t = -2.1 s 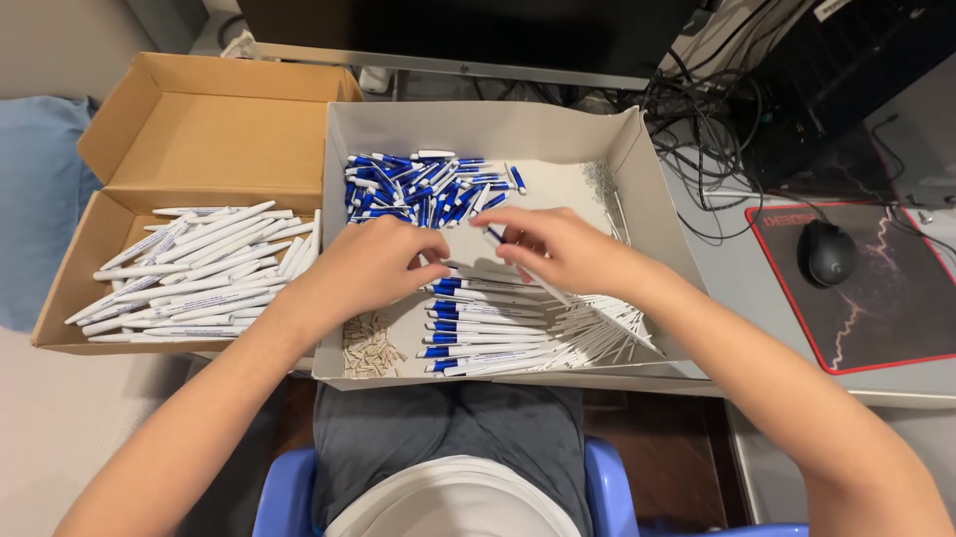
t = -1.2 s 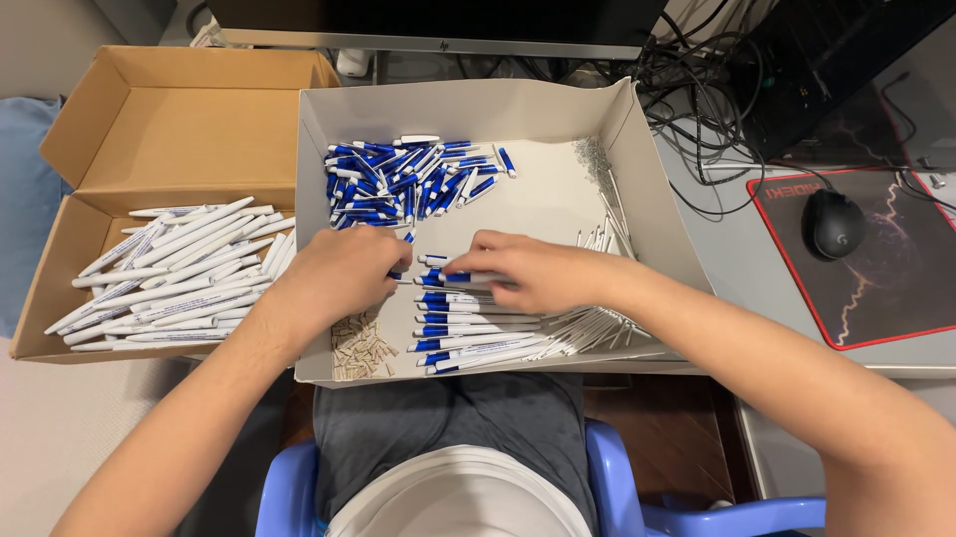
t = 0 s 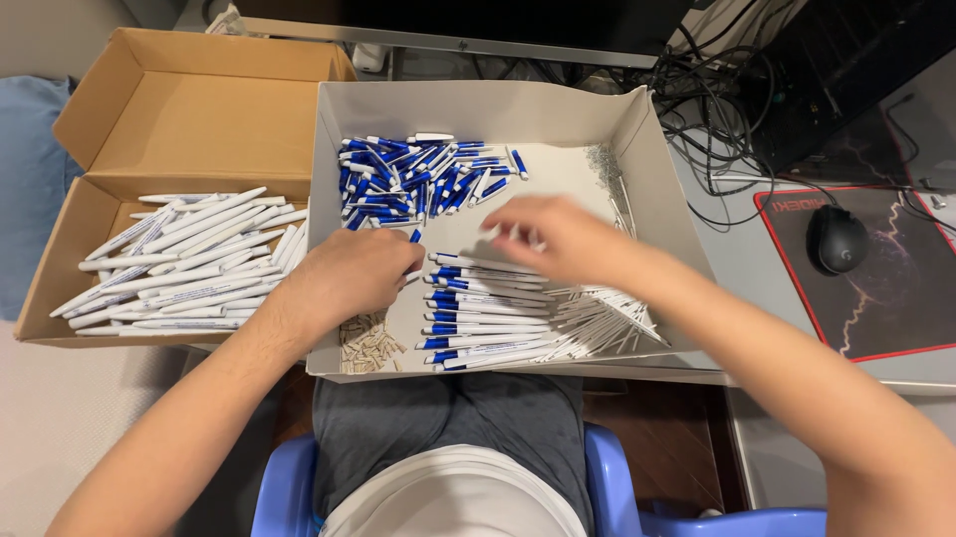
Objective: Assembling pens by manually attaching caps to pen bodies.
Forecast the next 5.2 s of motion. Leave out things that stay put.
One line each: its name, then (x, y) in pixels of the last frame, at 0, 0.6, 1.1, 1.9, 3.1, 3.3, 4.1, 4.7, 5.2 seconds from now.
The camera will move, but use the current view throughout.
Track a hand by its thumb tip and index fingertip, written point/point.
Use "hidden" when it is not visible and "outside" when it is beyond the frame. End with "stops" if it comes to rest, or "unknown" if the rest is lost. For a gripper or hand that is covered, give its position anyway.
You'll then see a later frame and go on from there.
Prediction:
thin white ink refill: hidden hidden (569, 256) (508, 230) (499, 253) (501, 257) (479, 265) (476, 279) (481, 282)
left hand: (398, 278)/(402, 275) (398, 254)/(404, 245) (420, 268)/(429, 257) (468, 230)/(472, 217) (455, 263)/(450, 275) (460, 274)/(452, 281) (441, 281)/(437, 284) (443, 289)/(442, 293) (449, 290)/(454, 289)
right hand: (496, 244)/(487, 236) (589, 268)/(588, 267) (588, 249)/(586, 251) (529, 227)/(518, 228) (623, 174)/(607, 180) (607, 179)/(606, 188) (549, 226)/(539, 221) (535, 272)/(530, 271) (526, 277)/(522, 277)

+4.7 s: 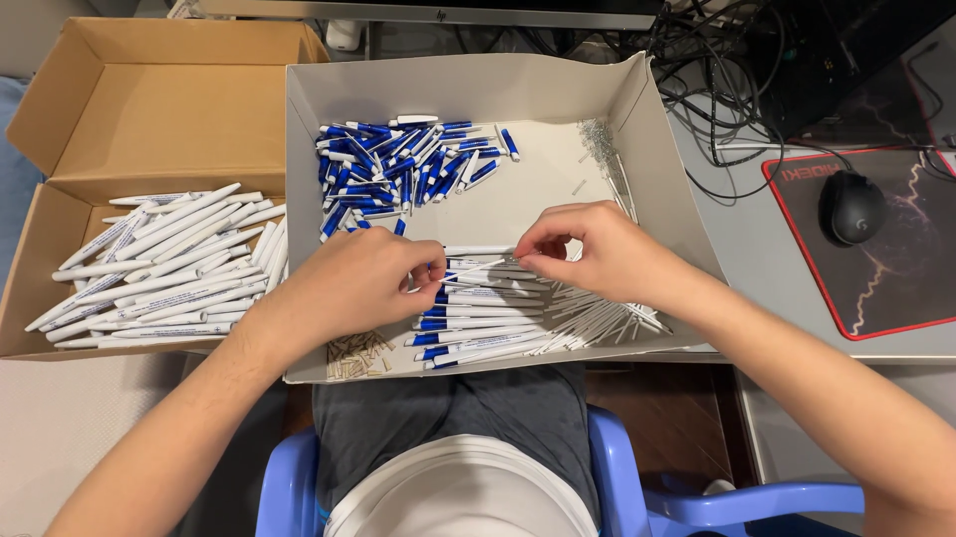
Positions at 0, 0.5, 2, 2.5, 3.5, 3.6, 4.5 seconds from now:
thin white ink refill: (465, 272) (469, 275) (467, 272) (466, 267) (503, 211) (497, 219) (502, 232)
small metal spring: (515, 257) (507, 267) (483, 270) (482, 261) (486, 186) (473, 203) (472, 232)
left hand: (429, 283)/(429, 288) (436, 285)/(442, 282) (433, 277)/(450, 276) (432, 274)/(448, 269) (320, 211)/(329, 194) (268, 203)/(267, 200) (196, 185)/(201, 182)
right hand: (527, 261)/(521, 260) (516, 267)/(512, 267) (490, 272)/(498, 298) (494, 256)/(495, 269) (501, 225)/(508, 249) (502, 231)/(501, 245) (503, 237)/(504, 253)

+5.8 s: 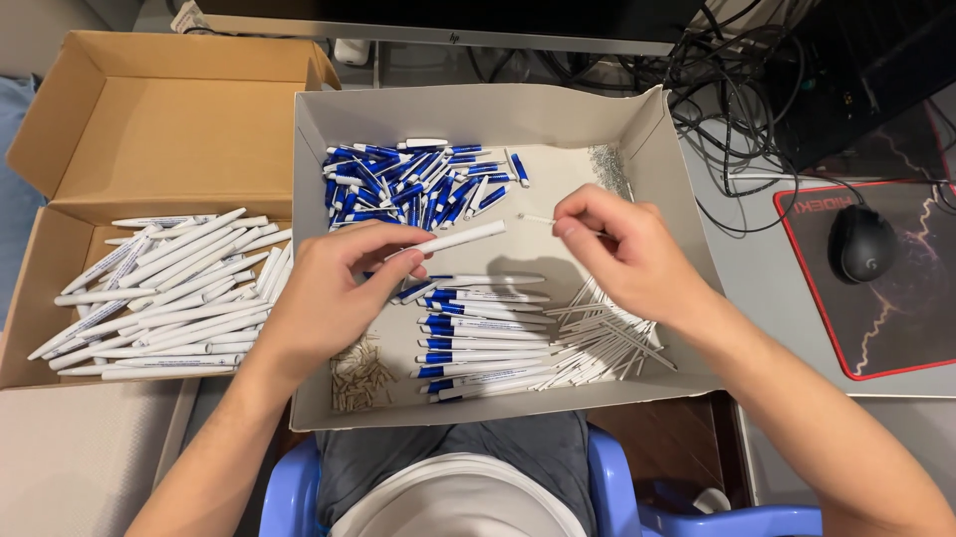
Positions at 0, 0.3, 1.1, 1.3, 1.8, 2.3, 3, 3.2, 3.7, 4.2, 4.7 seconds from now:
thin white ink refill: (560, 222) (556, 236) (537, 259) (527, 263) hidden hidden hidden hidden hidden hidden hidden
white pen barrel: (448, 240) (452, 243) (459, 269) (458, 269) (427, 213) (379, 178) (362, 178) (380, 186) (399, 208) (386, 205) (376, 193)
blue pen cap with white clip: (415, 292) (415, 292) (415, 292) (415, 292) (415, 292) (406, 289) (426, 254) (434, 239) (442, 257) (416, 248) (409, 229)
left hand: (417, 259)/(439, 243) (414, 260)/(438, 244) (425, 280)/(450, 267) (426, 283)/(447, 270) (408, 259)/(414, 226) (379, 211)/(402, 196) (364, 215)/(389, 207) (407, 252)/(392, 221) (419, 261)/(392, 254) (412, 253)/(389, 247) (406, 239)/(374, 235)
right hand: (568, 225)/(553, 233) (559, 237)/(545, 245) (535, 260)/(503, 248) (528, 268)/(502, 250) (525, 243)/(510, 245) (414, 295)/(410, 281) (414, 251)/(409, 254) (433, 229)/(422, 234) (431, 243)/(433, 237) (439, 290)/(431, 288) (377, 330)/(361, 330)

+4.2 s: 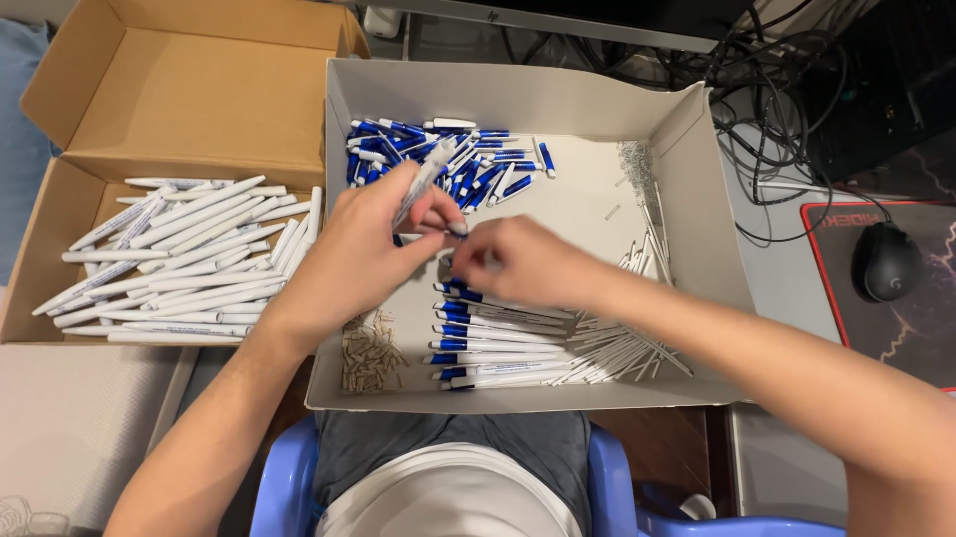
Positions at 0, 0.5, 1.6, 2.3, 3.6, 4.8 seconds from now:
white pen barrel: (421, 183) (410, 171) (440, 188) (452, 206) (459, 205) (493, 251)
blue pen cap with white clip: (453, 231) (444, 211) (463, 232) (482, 247) (492, 245) (574, 250)
left hand: (443, 236)/(422, 227) (435, 222)/(405, 215) (453, 240)/(419, 238) (472, 262)/(431, 247) (478, 268)/(461, 251) (484, 252)/(504, 250)
right hand: (462, 277)/(453, 275) (393, 313)/(377, 312) (517, 243)/(517, 240) (501, 247)/(501, 238) (492, 262)/(494, 231) (564, 251)/(554, 240)

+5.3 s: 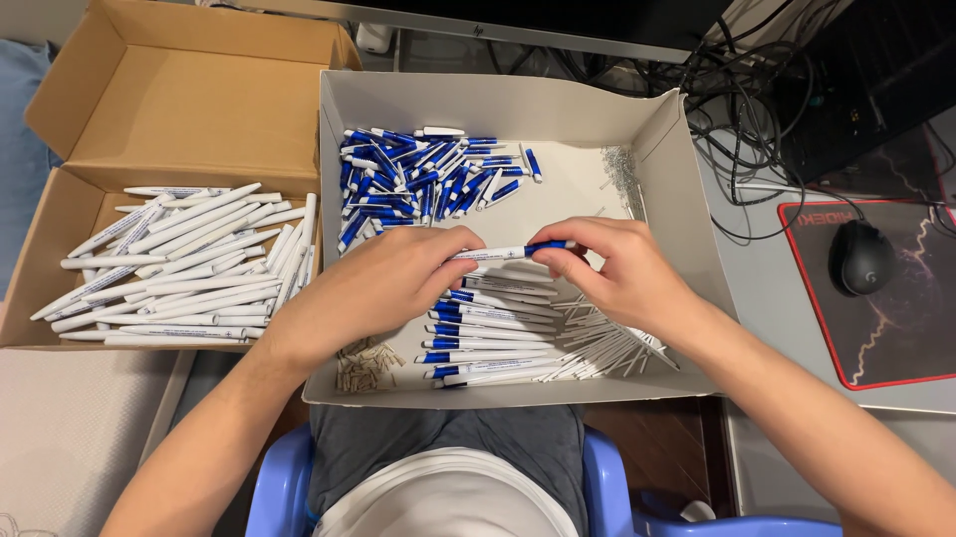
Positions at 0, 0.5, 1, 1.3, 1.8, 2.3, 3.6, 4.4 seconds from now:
blue pen cap with white clip: (548, 248) (543, 244) (537, 258) (543, 248) (544, 250) (541, 259) (534, 263) (543, 265)
right hand: (540, 250)/(533, 248) (541, 257)/(529, 231) (542, 243)/(542, 290) (546, 257)/(540, 245) (546, 258)/(535, 250) (547, 269)/(536, 253) (544, 259)/(543, 271) (542, 270)/(531, 257)

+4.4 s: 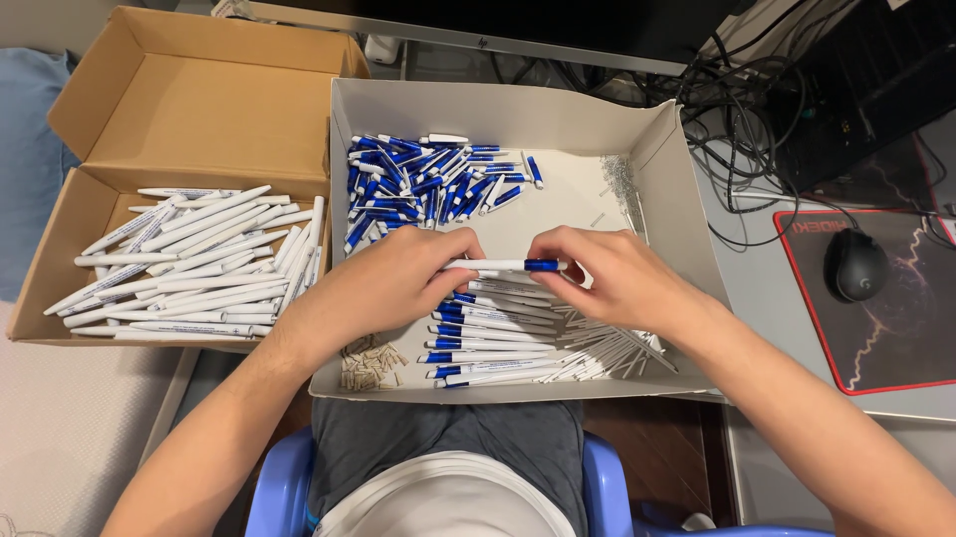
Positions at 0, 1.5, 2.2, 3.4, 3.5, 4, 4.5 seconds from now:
white pen barrel: (475, 264) (508, 241) hidden (508, 279) stops
blue pen cap with white clip: (544, 265) (551, 202) (455, 283) (452, 270) stops
thin white ink refill: hidden hidden hidden hidden hidden (588, 286) (573, 217)
left hand: (467, 269)/(472, 272) (486, 267)/(489, 292) (427, 245)/(409, 236) (417, 258)/(396, 256) (421, 257)/(399, 258) (429, 261)/(407, 260) (490, 235)/(491, 217)
right hand: (543, 270)/(533, 257) (541, 216)/(521, 196) (482, 298)/(452, 278) (598, 259)/(586, 261) (596, 277)/(592, 279) (601, 274)/(598, 269) (583, 214)/(583, 218)

